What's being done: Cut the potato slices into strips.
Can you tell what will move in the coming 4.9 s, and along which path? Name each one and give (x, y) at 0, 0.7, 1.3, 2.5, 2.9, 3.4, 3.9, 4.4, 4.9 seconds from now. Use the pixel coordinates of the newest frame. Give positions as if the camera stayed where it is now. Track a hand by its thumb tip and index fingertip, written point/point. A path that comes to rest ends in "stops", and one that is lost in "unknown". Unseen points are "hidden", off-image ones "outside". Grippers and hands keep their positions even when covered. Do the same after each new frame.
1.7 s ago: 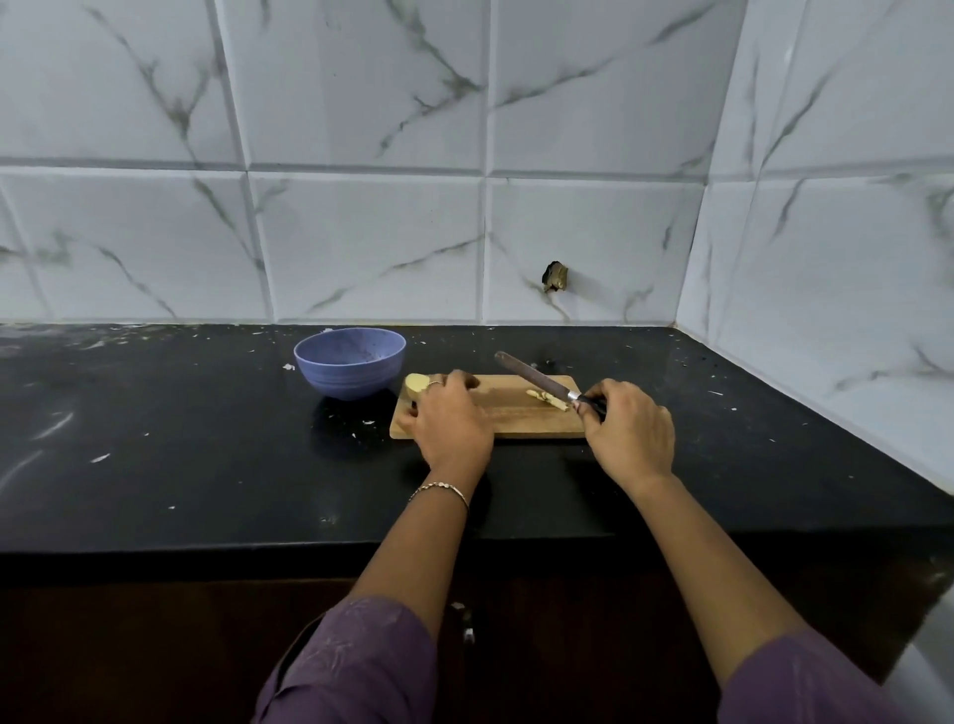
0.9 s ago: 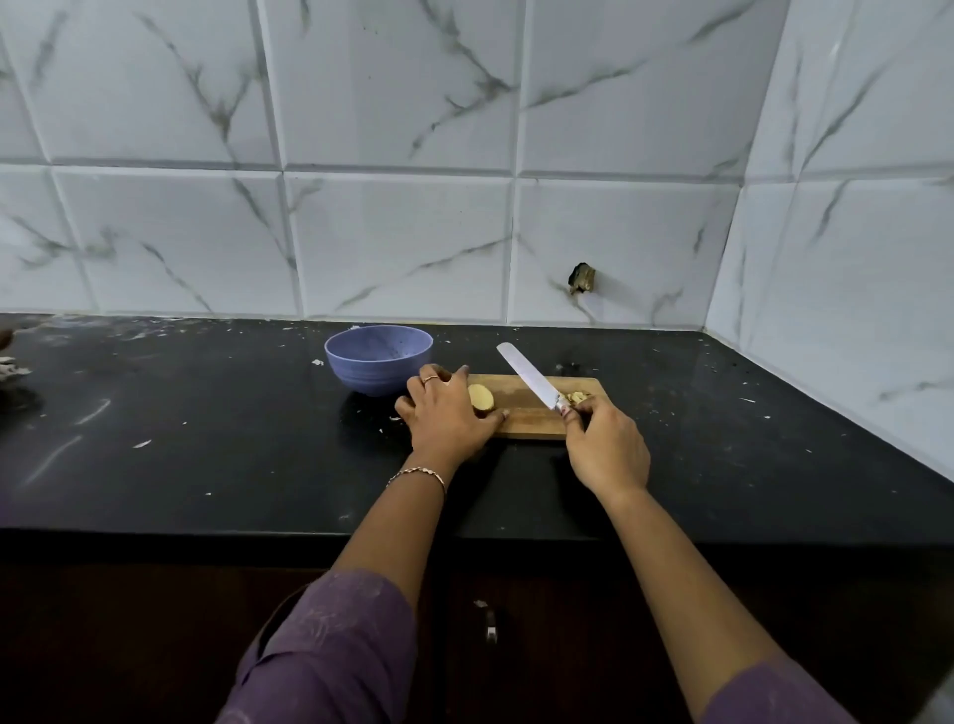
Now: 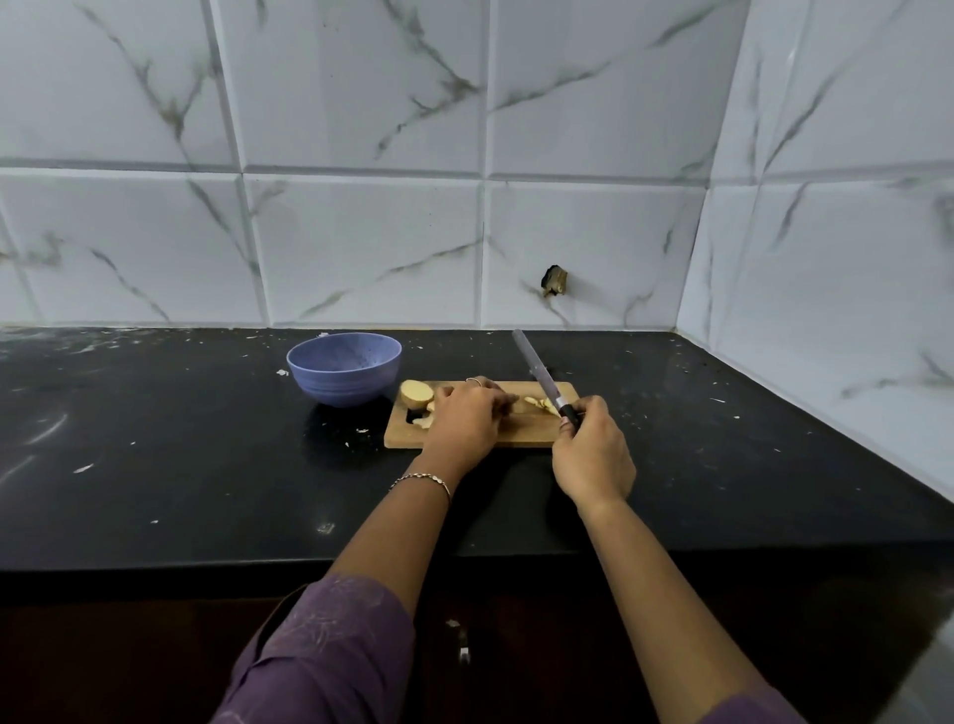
kitchen knife with black handle: (547, 382) (543, 385) (542, 382) (531, 374) (528, 371) (520, 379) (521, 375) (518, 382) (511, 387)
thick potato slice: (477, 408) (510, 416) (514, 402) (504, 385) (499, 384) (490, 386) stops
left hand: (497, 404)/(517, 389) (518, 415)/(507, 402) (525, 424)/(515, 384) (509, 387)/(505, 378) (503, 380)/(502, 379) (492, 383)/(492, 382) (499, 387)/(501, 387) stops
right hand: (570, 418)/(575, 406) (565, 422)/(567, 398) (564, 421)/(569, 397) (541, 412)/(544, 376) (540, 409)/(544, 374) (538, 415)/(538, 381) (538, 415)/(536, 378) (535, 421)/(532, 385) (528, 423)/(524, 389)

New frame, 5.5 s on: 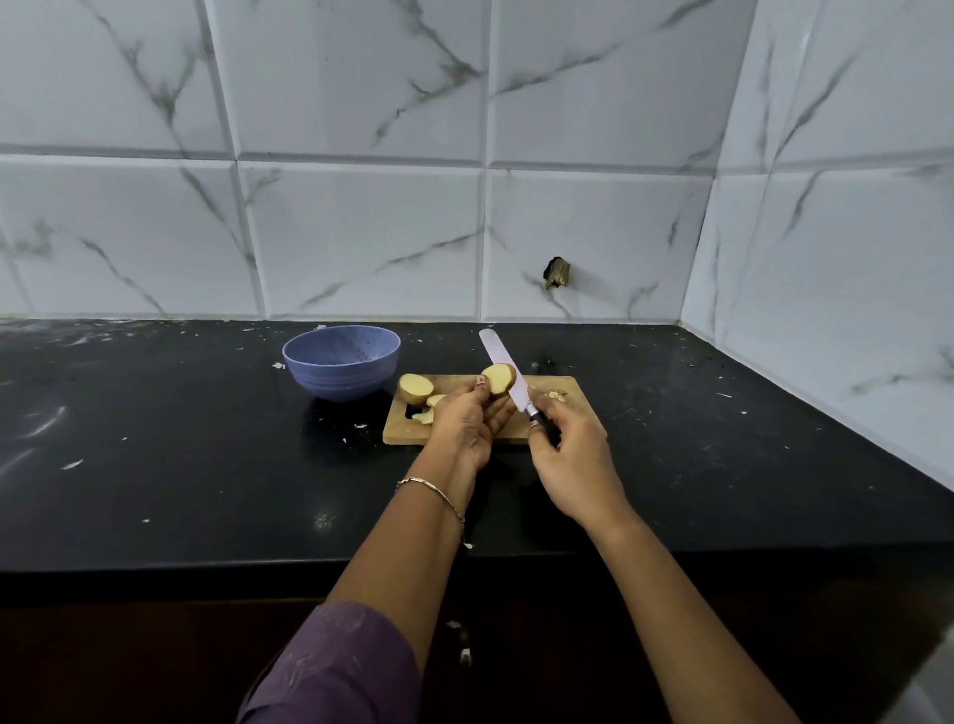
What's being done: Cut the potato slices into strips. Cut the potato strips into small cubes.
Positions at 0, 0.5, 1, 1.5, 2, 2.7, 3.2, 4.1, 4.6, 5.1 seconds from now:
kitchen knife with black handle: (517, 387) (507, 398) (498, 396) (493, 395) (521, 383) (529, 383) (549, 383) (535, 404) (533, 417) (528, 415)
thick potato slice: (498, 379) (500, 379) (514, 375) (492, 368) (488, 376) (454, 410) stops
thin potato slice: hidden hidden hidden hidden hidden (432, 367) (505, 394) (517, 414) stops
left hand: (488, 383)/(498, 378) (486, 377)/(499, 381) (504, 372)/(508, 381) (476, 362)/(489, 369) (485, 384)/(476, 366) (422, 368)/(428, 353) (490, 394)/(512, 378) (505, 417)/(507, 411) (514, 426)/(511, 422) (518, 432)/(513, 424)
right hand: (534, 422)/(527, 387) (517, 420)/(508, 403) (512, 419)/(504, 403) (512, 420)/(505, 404) (536, 415)/(531, 391) (545, 413)/(540, 395) (562, 415)/(560, 395) (552, 432)/(546, 408) (554, 447)/(546, 419) (546, 446)/(539, 434)

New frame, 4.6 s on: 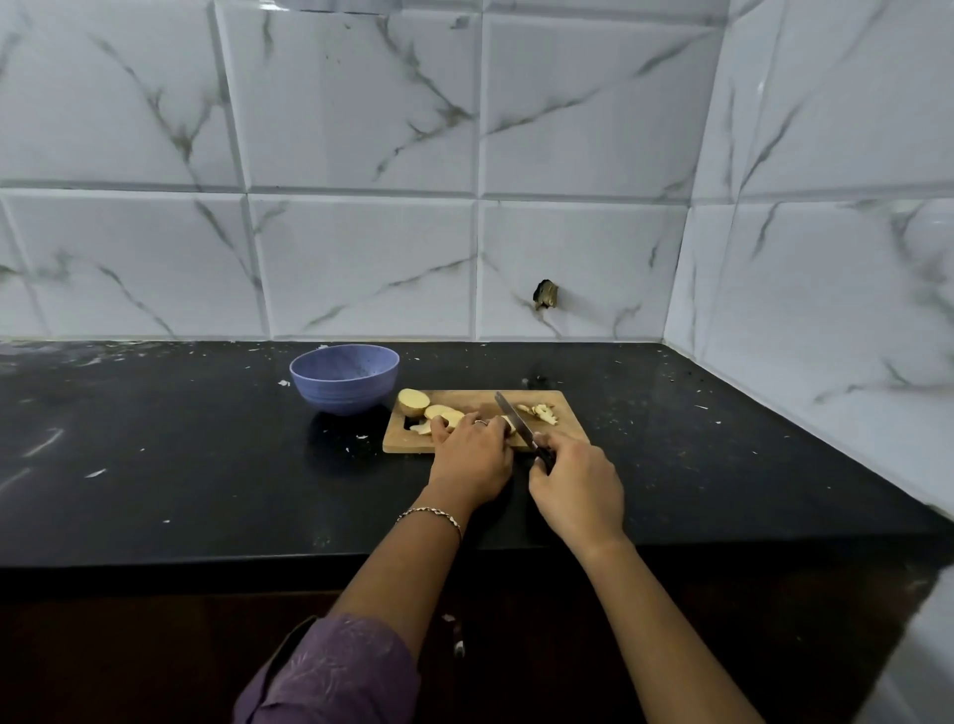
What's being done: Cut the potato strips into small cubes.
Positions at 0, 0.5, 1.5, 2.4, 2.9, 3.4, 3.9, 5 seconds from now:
kitchen knife with black handle: (520, 425) (516, 424) (514, 429) (498, 426) (503, 426) (490, 423) (536, 394) (535, 401)
left hand: (504, 435)/(501, 432) (508, 441)/(504, 433) (511, 447)/(496, 431) (499, 453)/(500, 437) (503, 443)/(484, 429) (481, 438)/(479, 435) (504, 424)/(492, 418) (507, 413)/(505, 412)
right hand: (540, 453)/(532, 428) (533, 452)/(526, 442) (534, 455)/(525, 432) (518, 451)/(502, 437) (519, 450)/(513, 438) (509, 450)/(503, 437) (546, 425)/(543, 411) (544, 427)/(543, 409)

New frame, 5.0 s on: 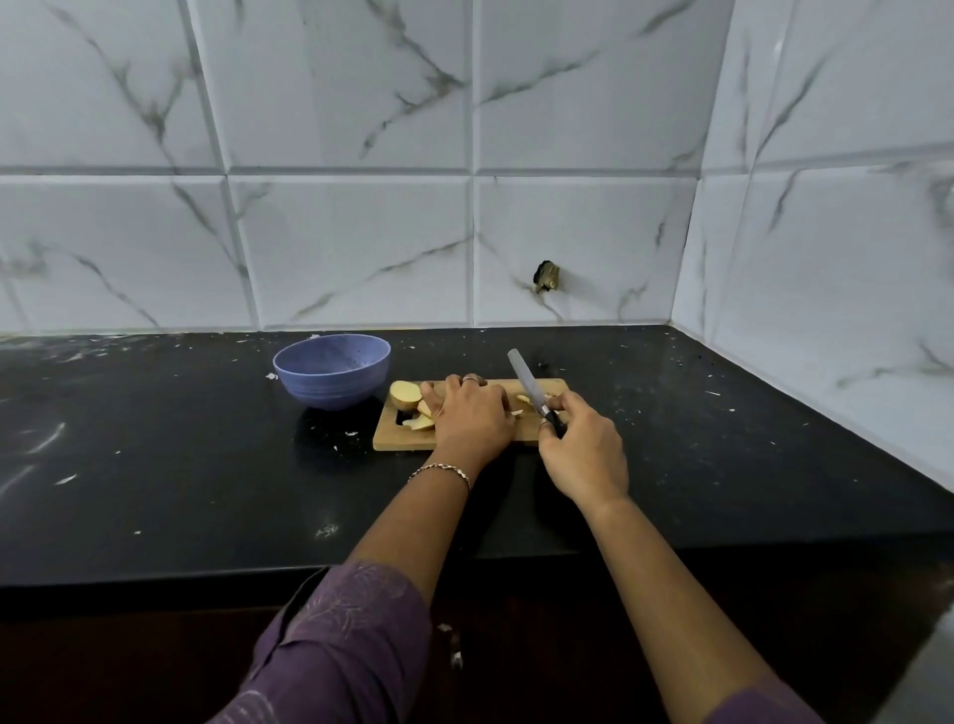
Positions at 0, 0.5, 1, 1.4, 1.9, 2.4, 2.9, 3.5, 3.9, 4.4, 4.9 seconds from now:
kitchen knife with black handle: (535, 393) (535, 403) (535, 415) (525, 421) (511, 422) (533, 411) (513, 423) (505, 420) (528, 411) (512, 429) (515, 418)
bunch of potato strips: (514, 413) (510, 415) (513, 415) (508, 415) (504, 416) (506, 414) (505, 415) (503, 415) (502, 416) (495, 417) (487, 418)
left hand: (506, 405)/(503, 403) (488, 419)/(498, 411) (515, 429)/(506, 408) (521, 431)/(511, 421) (513, 433)/(514, 422) (514, 431)/(508, 420) (511, 428)/(508, 429) (505, 436)/(509, 432) (488, 424)/(490, 415) (489, 426)/(487, 430) (488, 422)/(476, 423)
right hand: (545, 420)/(544, 401) (548, 430)/(545, 420) (555, 445)/(549, 429) (545, 451)/(533, 441) (533, 441)/(519, 433) (550, 439)/(542, 421) (538, 452)/(529, 444) (527, 440)/(510, 431) (543, 441)/(538, 422) (533, 455)/(524, 434) (537, 440)/(528, 432)

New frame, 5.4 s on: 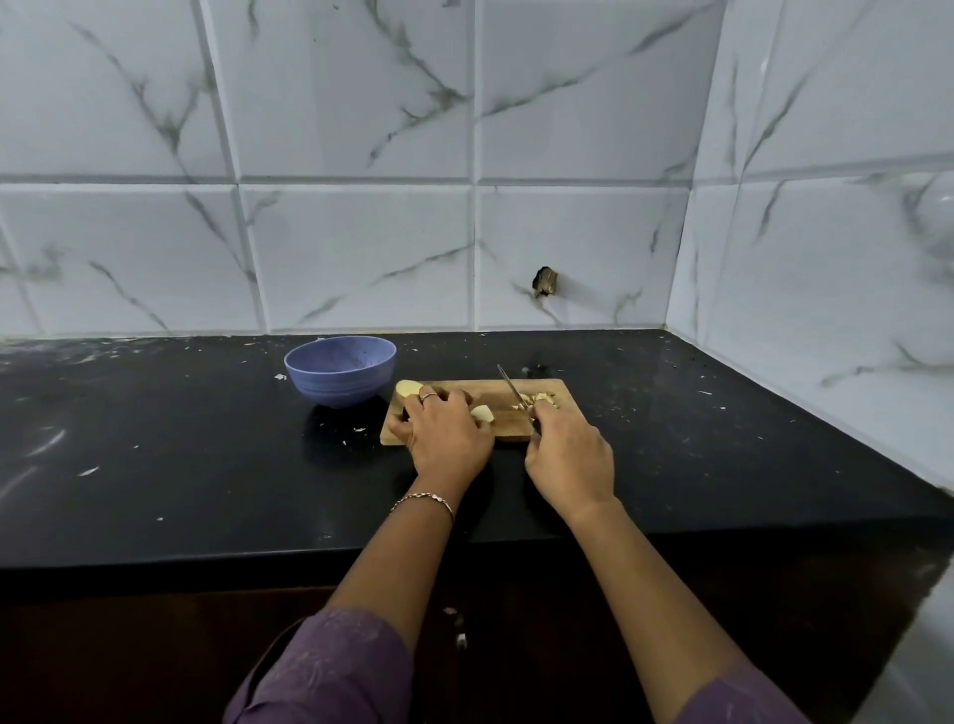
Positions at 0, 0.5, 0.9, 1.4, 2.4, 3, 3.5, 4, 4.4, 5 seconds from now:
bunch of potato strips: (483, 413) (490, 413) (496, 412) stops
left hand: (478, 414)/(465, 403) (491, 410)/(481, 406) (497, 415)/(495, 394) (498, 403)/(500, 400) (490, 411)/(490, 410) (483, 410)/(499, 404) (487, 407)/(493, 408) (495, 405)/(486, 409) stops

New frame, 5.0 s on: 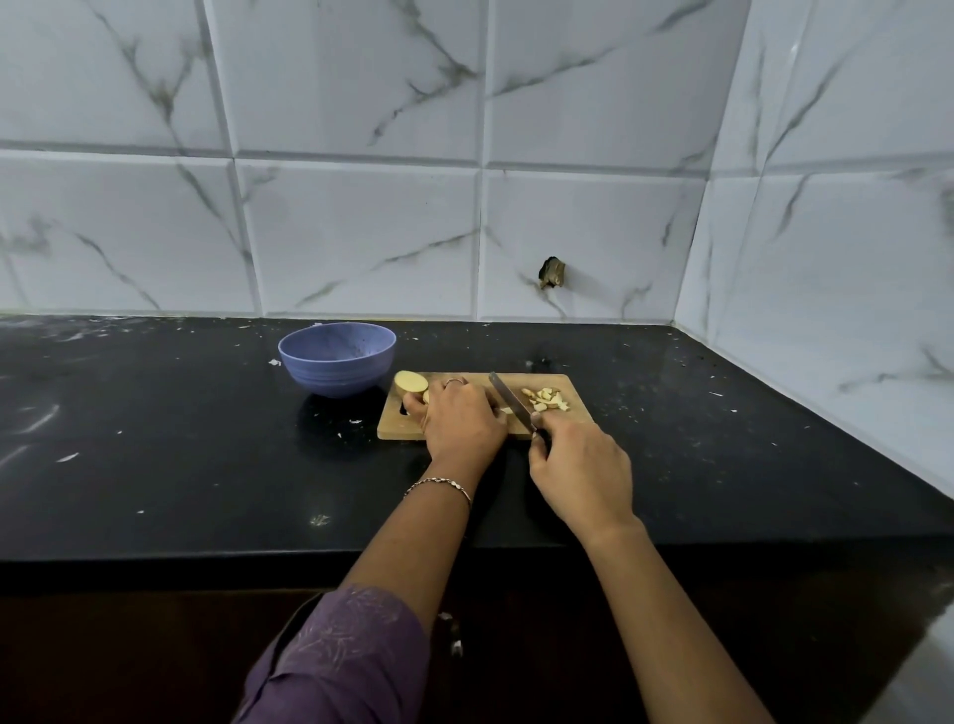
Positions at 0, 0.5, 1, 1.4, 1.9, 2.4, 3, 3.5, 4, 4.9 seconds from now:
left hand: (496, 403)/(487, 404) (497, 402)/(491, 404) (491, 397)/(489, 396) (493, 402)/(491, 402) (495, 404)/(497, 409) (494, 399)/(494, 393) (469, 400)/(467, 378) (489, 405)/(470, 405) (487, 405)/(472, 406) (477, 400)/(479, 400)

